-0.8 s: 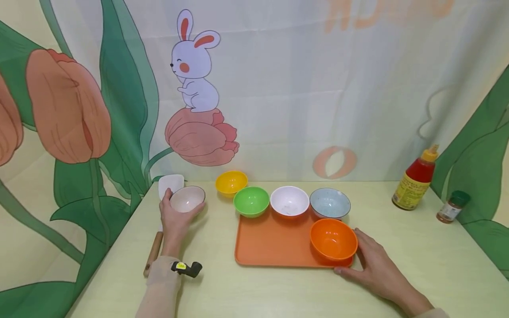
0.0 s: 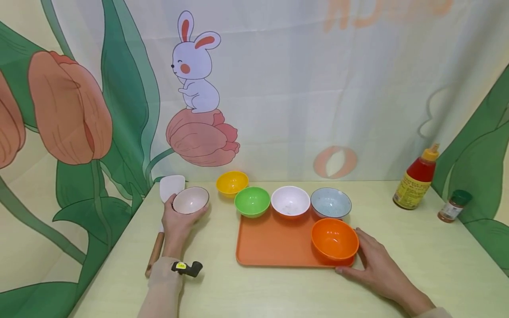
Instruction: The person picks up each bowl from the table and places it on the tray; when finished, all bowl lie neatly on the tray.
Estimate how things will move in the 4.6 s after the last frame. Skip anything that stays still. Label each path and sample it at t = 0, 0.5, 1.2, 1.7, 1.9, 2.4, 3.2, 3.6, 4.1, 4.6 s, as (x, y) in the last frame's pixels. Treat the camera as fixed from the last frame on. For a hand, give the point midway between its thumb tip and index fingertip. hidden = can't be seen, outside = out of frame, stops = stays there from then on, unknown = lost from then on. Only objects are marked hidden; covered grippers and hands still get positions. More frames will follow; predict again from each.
cream ceramic bowl with dark rim: (191, 201) (196, 184) (244, 187) (270, 207) (275, 211) (287, 229) (290, 236) stops
left hand: (196, 197) (202, 180) (245, 184) (269, 203) (274, 207) (284, 221) (288, 228) (289, 226) (276, 208) (244, 186)

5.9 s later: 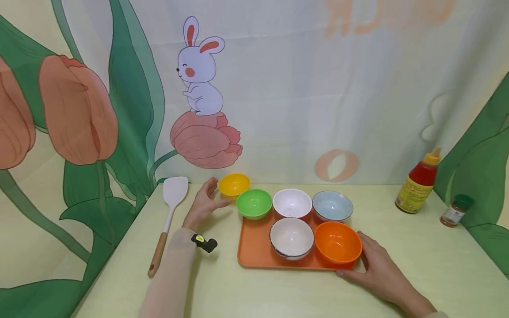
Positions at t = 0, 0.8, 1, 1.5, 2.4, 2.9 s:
yellow plastic bowl: (234, 185) (234, 186) (231, 188) (220, 189) (231, 197) (249, 233)
left hand: (225, 186) (230, 185) (228, 186) (220, 187) (229, 196) (243, 228)

